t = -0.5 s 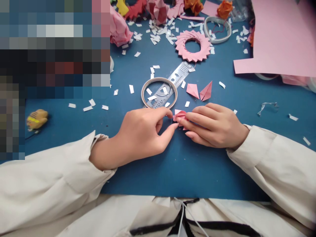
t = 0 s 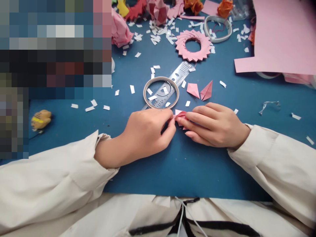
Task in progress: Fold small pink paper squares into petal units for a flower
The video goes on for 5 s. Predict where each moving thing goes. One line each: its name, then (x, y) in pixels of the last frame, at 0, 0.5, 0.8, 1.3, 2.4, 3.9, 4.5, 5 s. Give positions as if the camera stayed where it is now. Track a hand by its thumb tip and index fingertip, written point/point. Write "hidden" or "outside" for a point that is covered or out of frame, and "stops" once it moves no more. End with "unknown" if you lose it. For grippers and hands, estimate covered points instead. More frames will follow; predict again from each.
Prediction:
small pink folded paper petal unit: (180, 118) (180, 118) (180, 120) (181, 121) (191, 127) (188, 136) (187, 127) (180, 129)
left hand: (173, 121)/(167, 127) (171, 119)/(165, 126) (169, 120)/(165, 128) (170, 124)/(167, 131) (174, 126)/(172, 135) (179, 133)/(172, 140) (178, 132)/(167, 140) (177, 126)/(167, 132)
right hand: (186, 134)/(179, 121) (184, 133)/(176, 119) (188, 132)/(177, 121) (187, 133)/(177, 125) (201, 128)/(188, 111) (190, 130)/(183, 132) (190, 127)/(183, 127) (185, 129)/(178, 115)

